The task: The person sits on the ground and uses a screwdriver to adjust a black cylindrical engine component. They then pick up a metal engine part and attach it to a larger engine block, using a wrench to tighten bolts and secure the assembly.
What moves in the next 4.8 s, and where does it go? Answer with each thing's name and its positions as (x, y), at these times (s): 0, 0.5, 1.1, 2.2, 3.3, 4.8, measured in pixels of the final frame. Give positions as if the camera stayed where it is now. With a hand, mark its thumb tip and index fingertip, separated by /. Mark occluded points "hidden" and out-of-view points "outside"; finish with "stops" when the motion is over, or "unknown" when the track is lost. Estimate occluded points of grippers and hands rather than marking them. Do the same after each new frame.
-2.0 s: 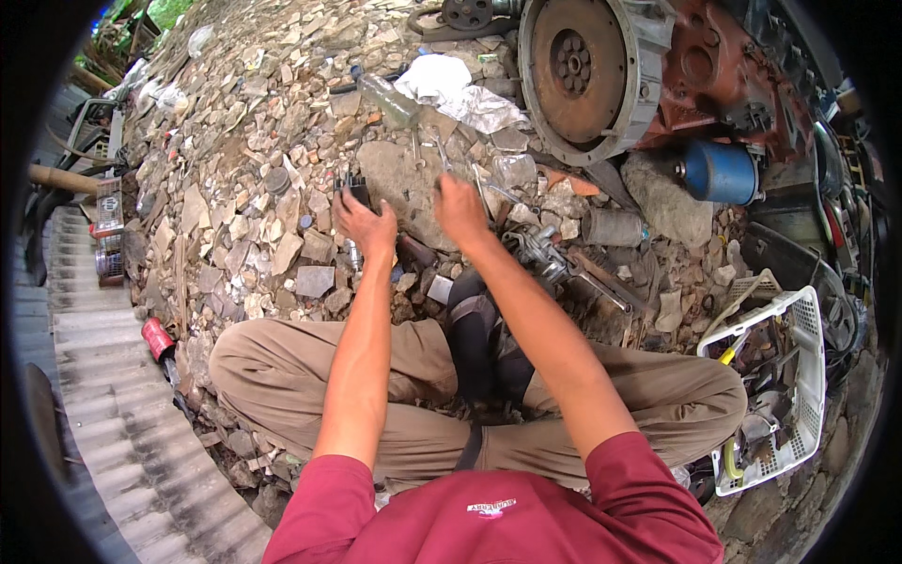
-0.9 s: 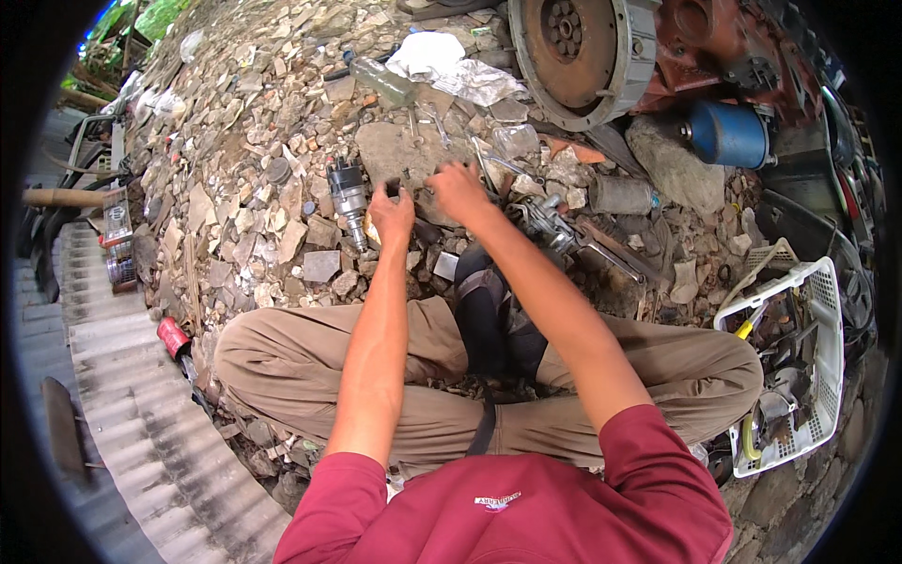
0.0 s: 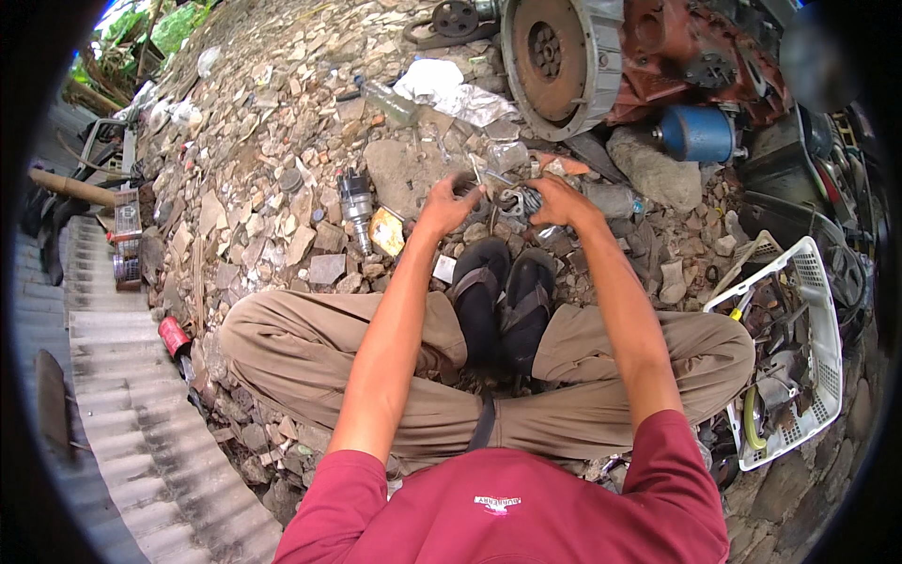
silver metal fuel pump with glass bowl: (524, 202) (546, 153) (585, 112) (771, 176) (761, 102) (762, 87)
small dark flange gasket: (464, 185) (499, 157) hidden hidden hidden hidden
left hand: (485, 190)/(471, 178) (525, 150)/(515, 135) (490, 78)/(551, 87) (703, 101)/(685, 95) (711, 95)/(720, 96) (722, 95)/(710, 98)
right hand: (538, 221)/(526, 181) (555, 170)/(551, 120) (696, 43)/(667, 47) (758, 182)/(768, 164) (731, 130)/(749, 116) (721, 148)/(750, 113)

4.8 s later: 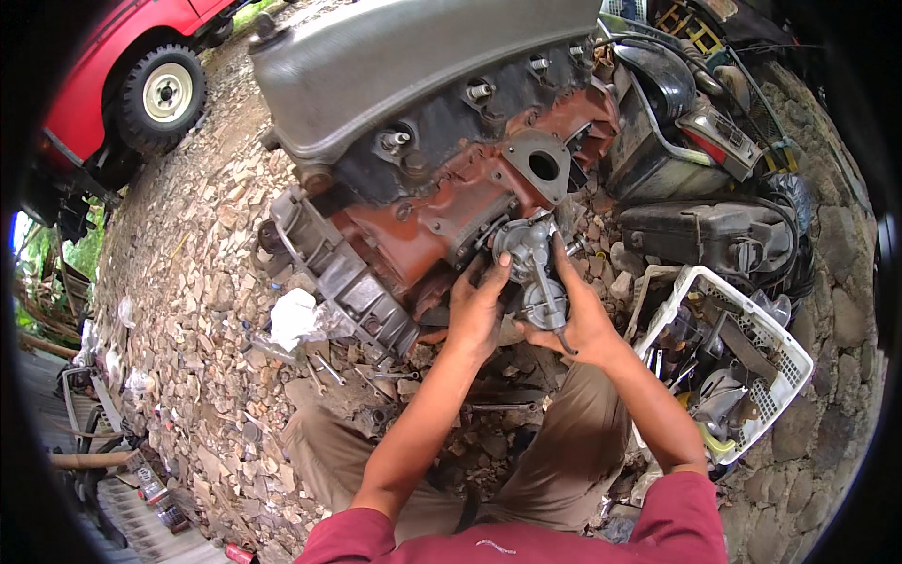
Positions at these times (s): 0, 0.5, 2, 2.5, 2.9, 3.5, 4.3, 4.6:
left hand: (508, 256)/(506, 242) (502, 252)/(504, 242) (500, 244)/(493, 239) (497, 245)/(495, 244) (486, 241)/(491, 241) (499, 243)/(498, 237) (439, 316)/(449, 311) (372, 339)/(382, 337)
right hand: (522, 331)/(556, 234) (520, 319)/(557, 233) (558, 224)/(558, 202) (550, 205)/(529, 204) (542, 210)/(525, 208) (551, 207)/(536, 218) (562, 314)/(551, 313) (468, 350)/(463, 359)

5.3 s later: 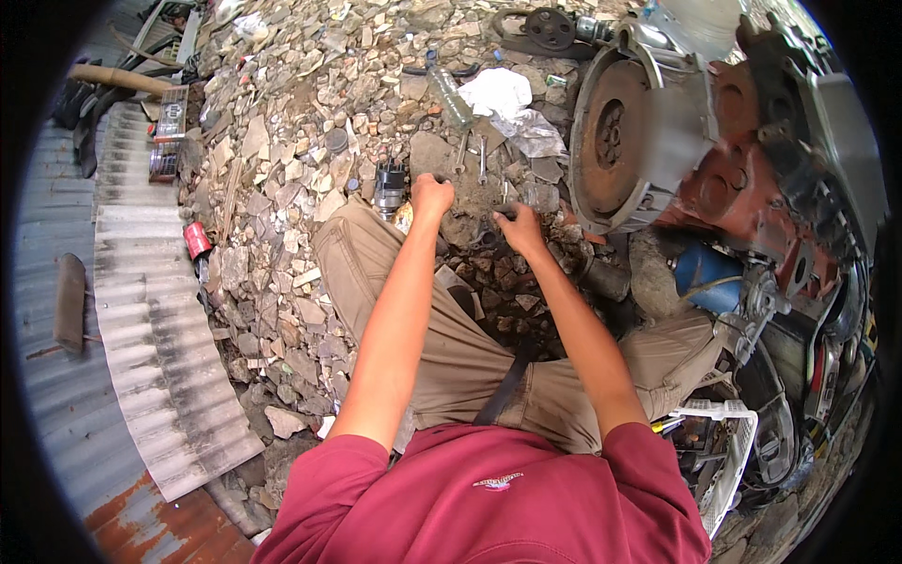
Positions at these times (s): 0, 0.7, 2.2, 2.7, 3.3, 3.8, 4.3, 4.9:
left hand: (448, 182)/(436, 185) (456, 209)/(452, 208) (455, 234)/(446, 234) (464, 213)/(458, 205) (471, 140)/(472, 136) (629, 222)/(631, 220) (619, 204)/(631, 201) (601, 188)/(613, 186)
right hand: (495, 214)/(501, 210) (502, 212)/(502, 199) (518, 275)/(534, 264) (534, 237)/(538, 232) (538, 218)/(535, 215) (678, 274)/(681, 263) (728, 257)/(727, 252) (734, 256)/(739, 252)

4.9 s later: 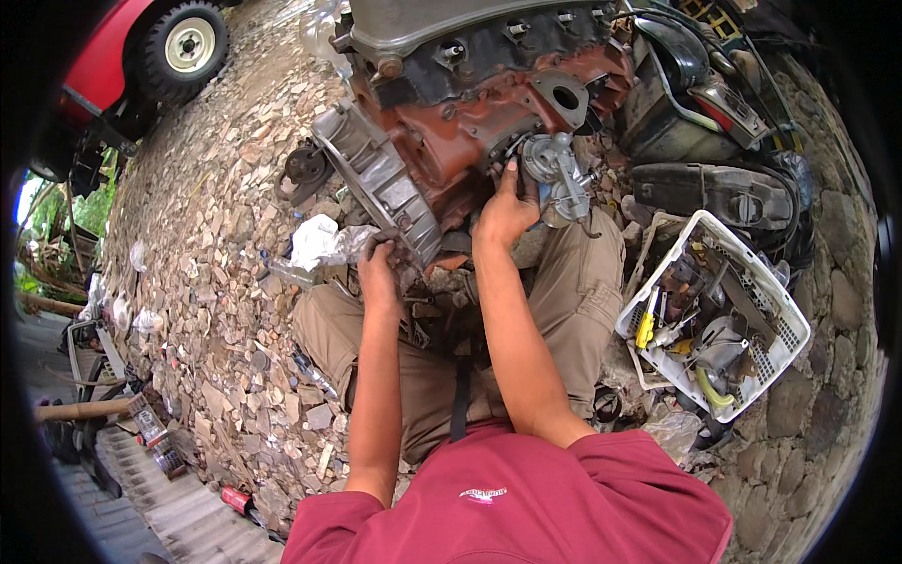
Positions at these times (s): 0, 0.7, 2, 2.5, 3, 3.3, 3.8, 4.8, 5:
left hand: (387, 243)/(394, 232) (398, 148)/(396, 136) (402, 153)/(401, 143) stops
right hand: (512, 163)/(517, 155) (517, 157)/(517, 154) (519, 174)/(510, 166) (515, 176)/(506, 170) (529, 177)/(518, 171) (528, 178)/(514, 171) (535, 181)/(515, 173) stops

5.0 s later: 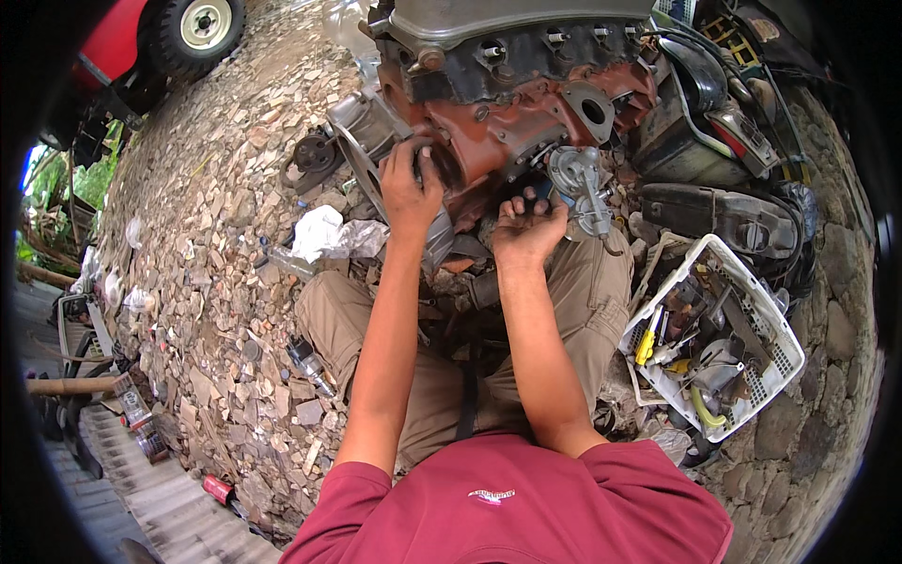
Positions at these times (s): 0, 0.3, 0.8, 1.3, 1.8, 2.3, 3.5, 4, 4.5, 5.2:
left hand: (424, 153)/(424, 143) (423, 152)/(423, 143) (425, 153)/(425, 141) (442, 154)/(432, 144) (479, 192)/(470, 181) (532, 170)/(534, 174) (540, 166)/(541, 167) (528, 167)/(534, 169) (516, 168)/(535, 164) (513, 160)/(526, 172)
right hand: (553, 194)/(539, 186) (539, 171)/(534, 170) (537, 166)/(530, 166) (601, 169)/(610, 165) (571, 178)/(594, 172) stops

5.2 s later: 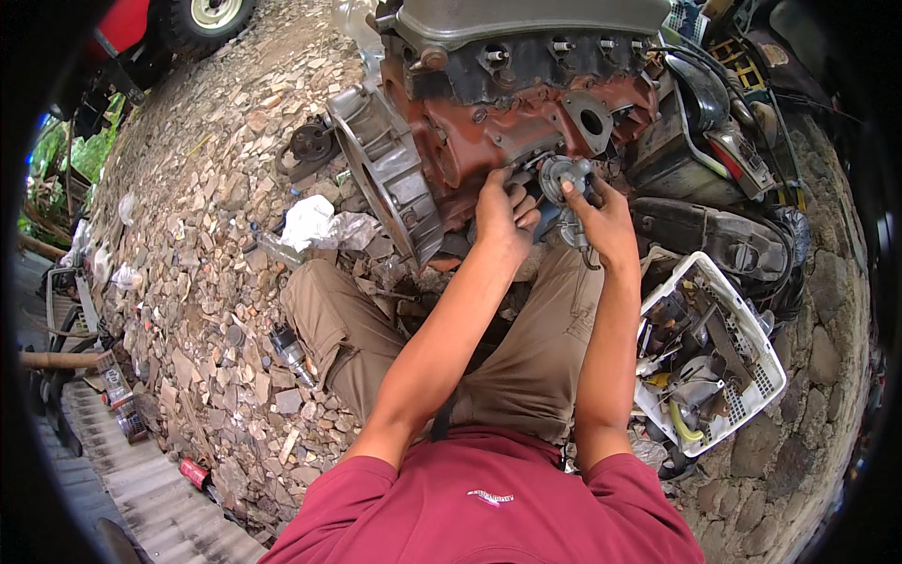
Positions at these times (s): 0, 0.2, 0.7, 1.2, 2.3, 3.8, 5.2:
silver metal fuel pump with glass bowl: (567, 190) (565, 191) (564, 187) (562, 188) (560, 189) (565, 188) (578, 160)
left hand: (507, 164)/(519, 177) (498, 165)/(526, 172) (511, 157)/(513, 177) (506, 169)/(521, 186) (527, 164)/(531, 167) (522, 168)/(528, 175) (456, 220)/(492, 248)
right hand: (563, 185)/(583, 178) (562, 186)/(589, 180) (562, 181)/(584, 175) (562, 180)/(580, 174) (559, 186)/(583, 178) (562, 185)/(583, 175) (635, 260)/(642, 253)

